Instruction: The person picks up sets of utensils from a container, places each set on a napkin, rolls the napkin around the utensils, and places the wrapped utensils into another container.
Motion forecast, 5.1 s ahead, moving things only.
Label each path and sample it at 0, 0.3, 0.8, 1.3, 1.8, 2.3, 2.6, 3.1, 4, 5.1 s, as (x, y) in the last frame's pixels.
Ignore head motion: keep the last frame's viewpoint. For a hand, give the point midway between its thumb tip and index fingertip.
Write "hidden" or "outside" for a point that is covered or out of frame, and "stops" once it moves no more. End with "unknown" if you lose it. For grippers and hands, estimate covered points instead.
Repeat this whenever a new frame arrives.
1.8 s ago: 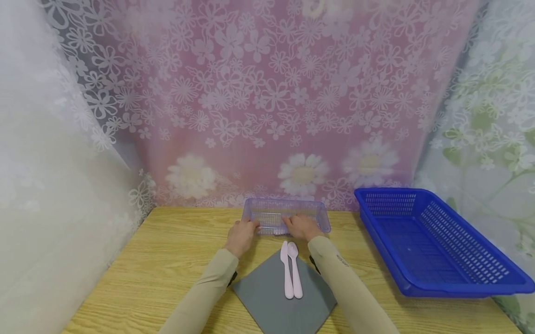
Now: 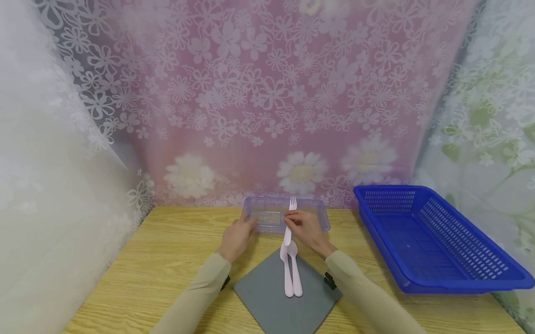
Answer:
pink plastic fork: (290, 221) (290, 228) (286, 247) (280, 260) (276, 266) (277, 266) (277, 266) stops
left hand: (264, 223) (267, 238) (274, 273) (268, 287) (268, 286) (268, 286) (268, 286) (269, 286) (271, 281) (272, 278)
right hand: (289, 219) (288, 232) (284, 250) (280, 263) (277, 270) (278, 271) (278, 272) (280, 263) (303, 260) (311, 275)

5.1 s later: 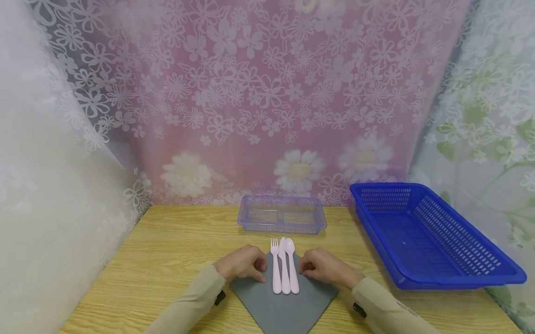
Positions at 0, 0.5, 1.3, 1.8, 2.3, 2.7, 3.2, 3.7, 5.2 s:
gray cloth napkin: (283, 293) (283, 293) (286, 297) (287, 298) (285, 290) (285, 284) (284, 276) (284, 275) (291, 276)
left hand: (269, 276) (268, 293) (265, 305) (263, 300) (264, 290) (270, 293) (271, 271) (274, 266) (295, 278)
right hand: (307, 272) (309, 284) (309, 287) (310, 291) (309, 300) (310, 286) (308, 272) (306, 269) (302, 268)

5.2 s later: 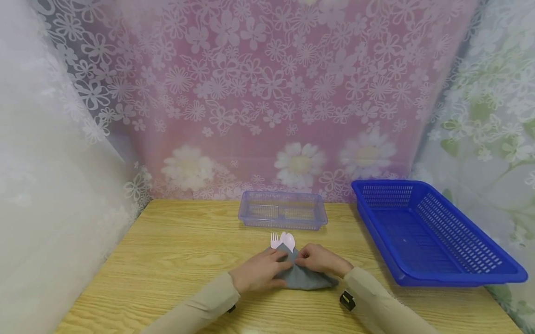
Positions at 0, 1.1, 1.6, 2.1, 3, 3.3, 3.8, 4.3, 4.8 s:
left hand: (296, 274) (299, 275) (300, 275) (300, 275) (300, 275) (300, 275) (299, 273) (292, 273) (280, 278)
right hand: (302, 264) (310, 269) (308, 272) (304, 274) (304, 280) (302, 275) (298, 265) (295, 263) (292, 265)

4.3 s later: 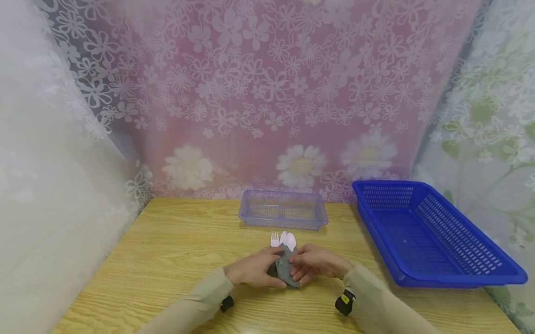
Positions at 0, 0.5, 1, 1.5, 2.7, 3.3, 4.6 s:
gray cloth napkin: (285, 269) (282, 268) (283, 270) (283, 270) (281, 270) (275, 269) (271, 269)
left hand: (293, 272) (281, 277) (280, 280) (277, 279) (276, 279) (271, 280) (266, 273)
right hand: (296, 262) (292, 264) (282, 254) (280, 255) (280, 252) (280, 269) (277, 267)

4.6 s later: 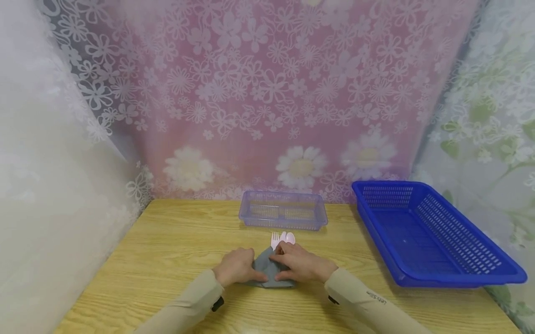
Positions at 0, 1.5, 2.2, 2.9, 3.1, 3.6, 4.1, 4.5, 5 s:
pink plastic fork: (275, 240) (275, 240) (275, 240) (275, 240) (275, 240) (275, 239) (275, 236) (268, 229) (267, 233)
gray cloth napkin: (271, 269) (277, 269) (282, 269) (286, 268) (286, 267) (285, 266) (285, 265) (282, 257) (280, 261)
pink plastic knife: (283, 237) (283, 237) (283, 237) (283, 237) (283, 237) (283, 238) (281, 236) (275, 228) (274, 231)
pink plastic spoon: (290, 238) (290, 238) (290, 238) (290, 238) (290, 238) (291, 240) (289, 239) (282, 228) (282, 233)
left hand: (266, 273) (279, 266) (284, 253) (287, 269) (287, 269) (284, 258) (291, 265) (289, 253) (290, 258)
right hand: (277, 267) (278, 265) (281, 263) (296, 260) (301, 274) (300, 277) (302, 277) (299, 264) (295, 268)

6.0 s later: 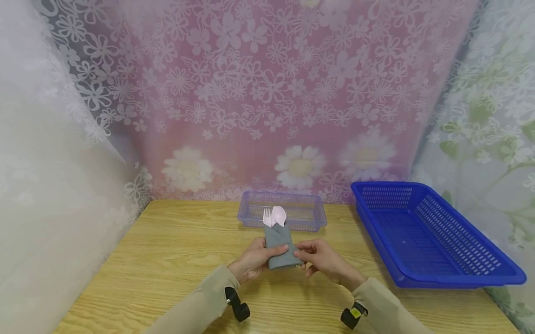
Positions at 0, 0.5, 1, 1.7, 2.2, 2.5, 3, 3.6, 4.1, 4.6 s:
pink plastic fork: (267, 218) (267, 217) (268, 218) (268, 218) (265, 215) (265, 214) (264, 213) (268, 210) (270, 207) (275, 207)
pink plastic knife: (274, 215) (273, 216) (274, 215) (275, 214) (272, 211) (271, 210) (270, 211) (275, 206) (276, 204) (281, 202)
pink plastic spoon: (281, 216) (281, 217) (281, 218) (282, 217) (280, 214) (278, 212) (277, 213) (282, 209) (283, 206) (288, 207)
right hand: (296, 251) (295, 254) (297, 257) (299, 257) (298, 251) (299, 247) (299, 246) (294, 248) (297, 246) (297, 236)

